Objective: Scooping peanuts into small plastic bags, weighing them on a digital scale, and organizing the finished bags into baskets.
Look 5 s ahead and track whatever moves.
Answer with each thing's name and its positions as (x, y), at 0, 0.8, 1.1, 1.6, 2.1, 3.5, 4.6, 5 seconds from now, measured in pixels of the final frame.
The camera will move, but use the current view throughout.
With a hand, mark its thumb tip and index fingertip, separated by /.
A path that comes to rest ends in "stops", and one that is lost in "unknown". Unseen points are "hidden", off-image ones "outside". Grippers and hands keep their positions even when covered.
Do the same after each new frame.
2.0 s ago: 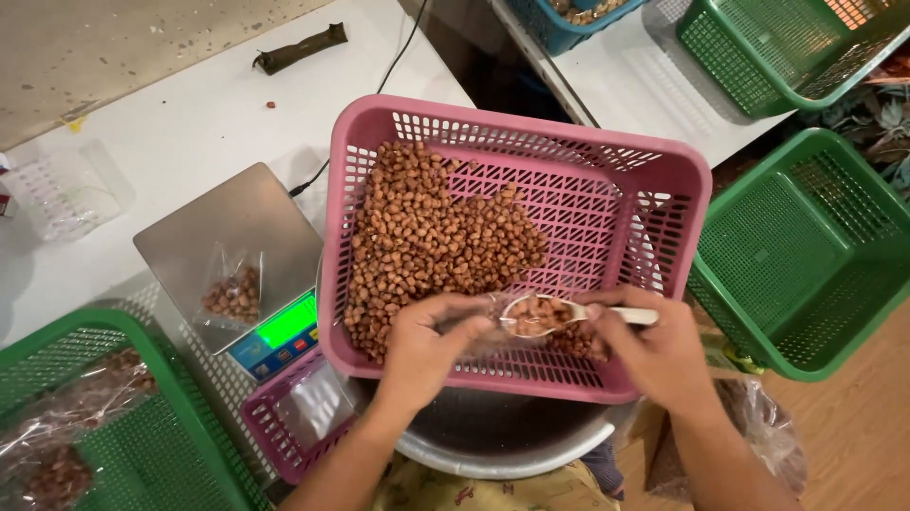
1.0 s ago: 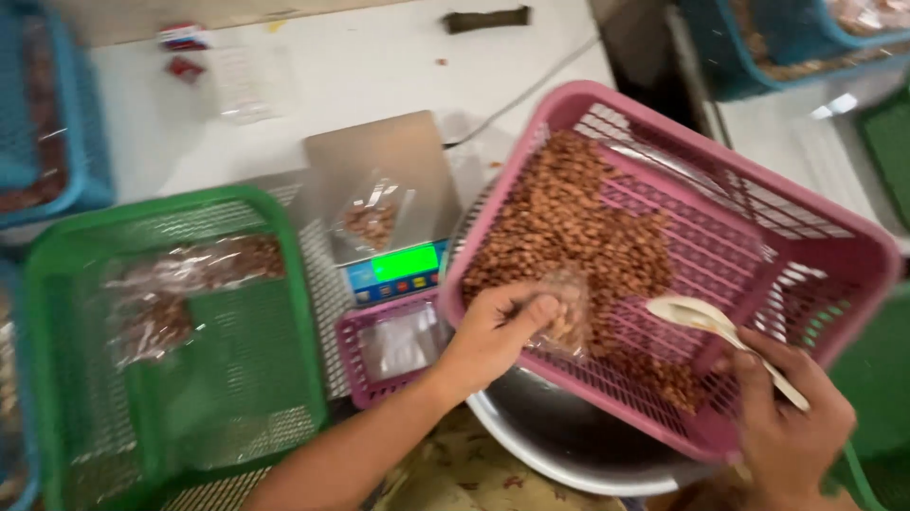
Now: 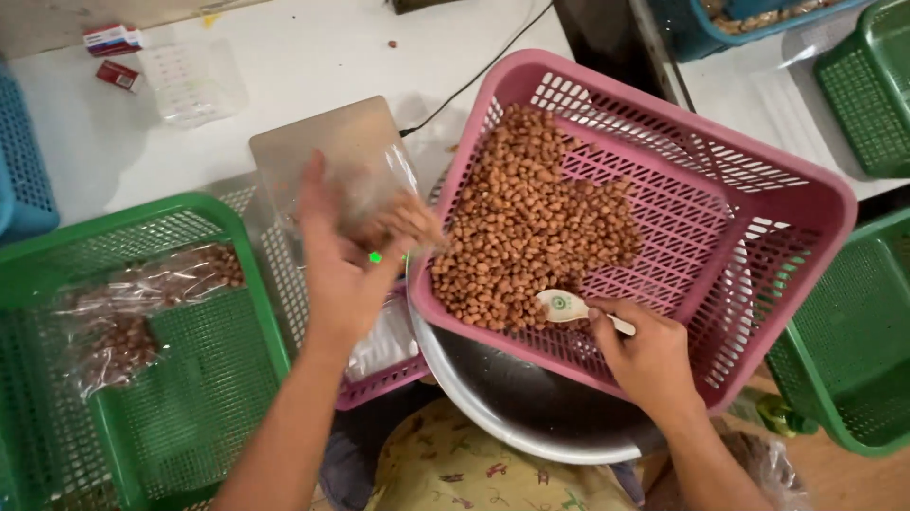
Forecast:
white plastic spoon: (580, 309) (613, 310) (599, 307) (594, 311) (611, 315) (608, 321) (684, 274) (690, 282)
small clear peanut bag: (395, 224) (536, 287) (532, 284) (516, 288) (533, 292) (537, 296) (562, 295) (554, 301)
left hand: (413, 243)/(323, 157) (550, 312)/(543, 239) (540, 313)/(533, 243) (529, 307)/(530, 262) (544, 318)/(538, 261) (543, 316)/(546, 259) (562, 324)/(567, 266) (555, 301)/(563, 294)
right hand: (598, 314)/(592, 305) (636, 312)/(626, 311) (609, 310)/(603, 310) (612, 310)/(604, 307) (624, 320)/(622, 315) (617, 326)/(611, 323) (703, 297)/(693, 289) (711, 298)/(710, 289)

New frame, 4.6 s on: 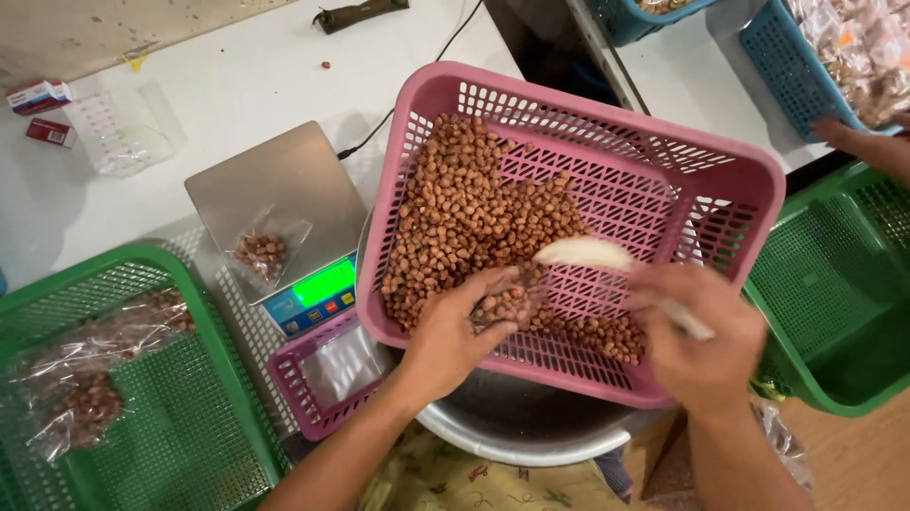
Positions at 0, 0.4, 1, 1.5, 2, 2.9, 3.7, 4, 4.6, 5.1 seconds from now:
white plastic spoon: (623, 265) (632, 271) (606, 292) (541, 303) (546, 313) (599, 273) (587, 290) (593, 280) (605, 271) (617, 301)
small clear peanut bag: (266, 251) (266, 251) (221, 207) (388, 257) (436, 279) (503, 300) (261, 234) stops
small clear peanut bag: (508, 299) (490, 311) (254, 247) (254, 247) (254, 247) (254, 247) (181, 199) (62, 351) (77, 374) (89, 400)
left hand: (514, 328)/(513, 269) (494, 309)/(505, 299) (263, 208)/(253, 184) (410, 292)/(332, 194) (452, 309)/(422, 227) (516, 322)/(513, 256) (199, 189)/(196, 176) (71, 342)/(65, 353) (121, 368)/(66, 386) (322, 372)/(323, 376)
right hand: (643, 286)/(632, 280) (653, 286)/(651, 276) (625, 296)/(627, 281) (559, 306)/(557, 297) (564, 314)/(556, 313) (626, 298)/(613, 291) (610, 295)/(606, 281) (608, 282)/(609, 276) (622, 275)/(623, 266) (639, 306)/(634, 295)

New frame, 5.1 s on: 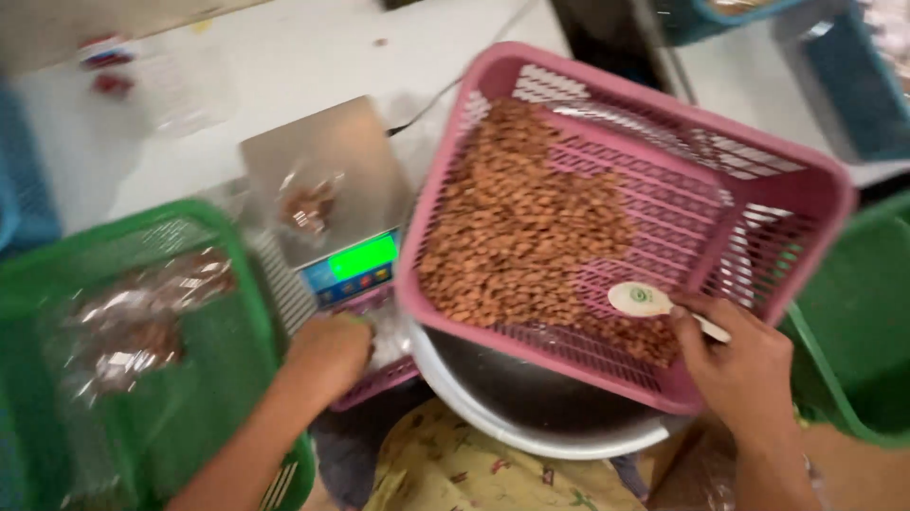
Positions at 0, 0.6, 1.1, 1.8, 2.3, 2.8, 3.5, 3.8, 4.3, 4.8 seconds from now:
white plastic spoon: (660, 304) (581, 295) (624, 293) (645, 298) (592, 304) (687, 285) (704, 279) (663, 283) (583, 295) (572, 301)
small clear peanut bag: (309, 203) (309, 203) (309, 203) (309, 203) (309, 203) (309, 203) (309, 203) (326, 207) (364, 215) (479, 272)
small clear peanut bag: hidden (431, 244) (520, 304) (584, 305) (508, 262) (549, 302) (501, 284) (321, 194) (316, 197) (309, 202)
left hand: (352, 347)/(351, 351) (430, 268)/(407, 225) (506, 281)/(511, 280) (599, 329)/(601, 289) (522, 287)/(519, 247) (555, 331)/(563, 264) (488, 273)/(491, 277) (324, 160)/(308, 186) (383, 240)/(321, 169) (497, 314)/(473, 220)
right hand: (684, 311)/(679, 299) (574, 298)/(562, 294) (645, 292)/(635, 286) (651, 327)/(648, 314) (609, 311)/(604, 302) (712, 292)/(702, 282) (730, 291)/(724, 282) (687, 291)/(682, 281) (601, 302)/(601, 292) (591, 305)/(580, 302)

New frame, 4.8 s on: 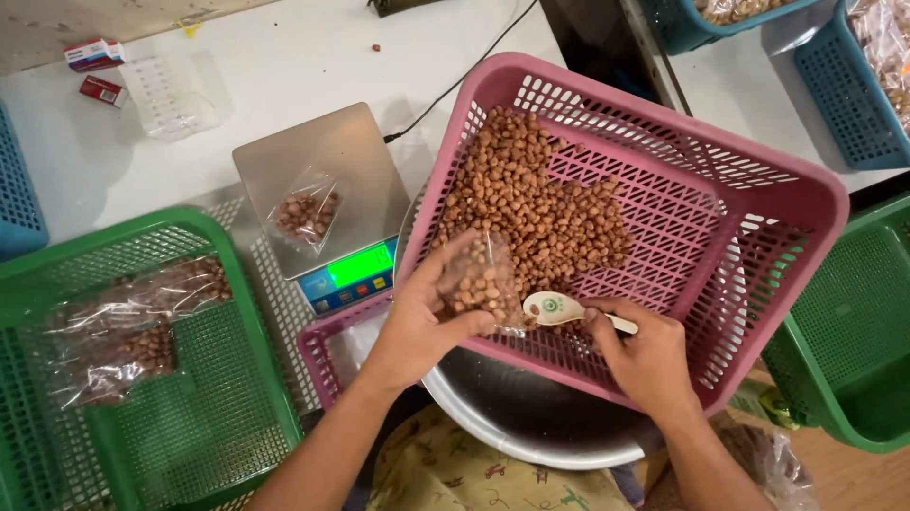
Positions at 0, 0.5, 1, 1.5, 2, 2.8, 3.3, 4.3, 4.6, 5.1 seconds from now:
white plastic spoon: (573, 311) (585, 318) (629, 293) (660, 297) (626, 302) (624, 291) (656, 318) (611, 301) (672, 306) (644, 303)
small clear peanut bag: (482, 284) (502, 288) (546, 307) (349, 212) (310, 209) stops
small clear peanut bag: (306, 213) (306, 213) (306, 213) (252, 211) (197, 208) (139, 333) (140, 349) stops
small clear peanut bag: hidden hidden hidden hidden hidden hidden hidden (515, 296) (535, 300) (572, 307)
left hand: (500, 326)/(476, 230) (521, 322)/(509, 243) (557, 335)/(560, 262) (351, 185)/(349, 211) (179, 194)/(185, 187) (177, 321)/(143, 332) (347, 352)/(343, 360) (501, 282)/(513, 281) (539, 288)/(527, 280) (584, 337)/(591, 307)
right hand: (592, 315)/(582, 313) (604, 322)/(593, 319) (645, 321)/(639, 309) (681, 308)/(681, 295) (650, 310)/(645, 290) (646, 300)/(644, 290) (677, 327)/(678, 317) (633, 297)/(621, 289) (697, 303)/(686, 292) (657, 333)/(647, 323)

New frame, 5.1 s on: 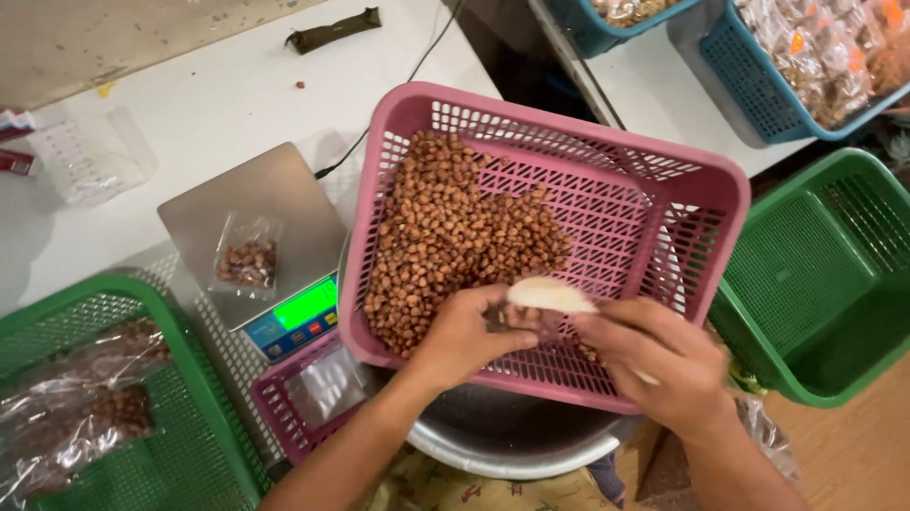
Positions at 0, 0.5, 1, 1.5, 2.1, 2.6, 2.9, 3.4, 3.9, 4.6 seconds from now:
white plastic spoon: (579, 307) (617, 282) (576, 298) (567, 298) (571, 293) (575, 324) (510, 297) (544, 298) (585, 304) (575, 306)
small clear peanut bag: (247, 258) (247, 258) (200, 213) (99, 425) (77, 432) hidden hidden hidden hidden hidden
small clear peanut bag: (520, 317) (427, 313) (236, 261) stops
small clear peanut bag: hidden hidden hidden hidden hidden hidden (365, 279) (447, 320) (491, 315) (476, 309)
left hand: (534, 345)/(538, 314) (418, 304)/(435, 298) (240, 208)/(221, 193) (95, 425)/(100, 410) (235, 374)/(203, 368) (306, 336)/(290, 348) (371, 304)/(343, 317) (422, 318)/(434, 310) (487, 310)/(483, 296) (485, 315)/(487, 268)
right hand: (595, 334)/(583, 326) (644, 292)/(638, 280) (593, 303)/(592, 291) (580, 295)/(581, 287) (591, 299)/(590, 285) (585, 326)/(585, 317) (505, 298)/(498, 293) (564, 291)/(551, 286) (605, 300)/(594, 291) (589, 312)/(588, 299)

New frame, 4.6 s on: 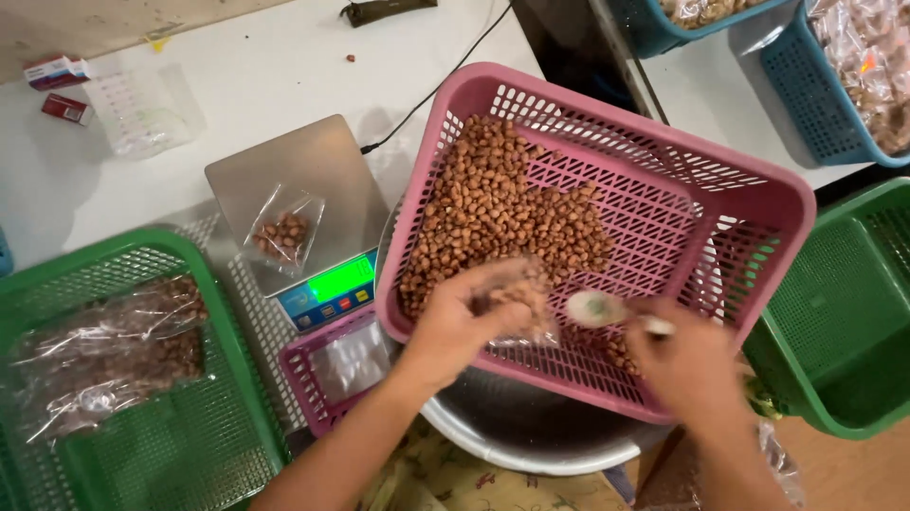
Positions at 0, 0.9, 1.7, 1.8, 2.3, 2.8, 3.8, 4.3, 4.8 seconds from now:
white plastic spoon: (614, 312) (638, 303) (637, 298) (630, 298) (568, 316) (576, 309) (634, 294) (599, 303) (606, 298)
small clear peanut bag: (283, 231) (283, 231) (244, 195) (239, 190) (399, 285) (494, 317) (293, 238) stops
small clear peanut bag: (520, 305) (551, 325) (281, 227) (280, 247) (280, 247) (280, 247) (163, 302) (101, 331) (165, 351)
left hand: (533, 313)/(537, 265) (560, 359)/(566, 275) (292, 193)/(281, 181) (260, 191)/(257, 172) (419, 316)/(363, 230) (506, 348)/(495, 265) (306, 198)/(296, 233) (82, 338)/(119, 319) (203, 346)/(153, 341)
right hand: (630, 320)/(627, 306) (651, 329)/(642, 323) (657, 303)/(654, 292) (651, 303)/(647, 293) (588, 317)/(585, 314) (596, 311)/(585, 307) (657, 300)/(652, 292) (618, 304)/(613, 297) (624, 301)/(622, 291)

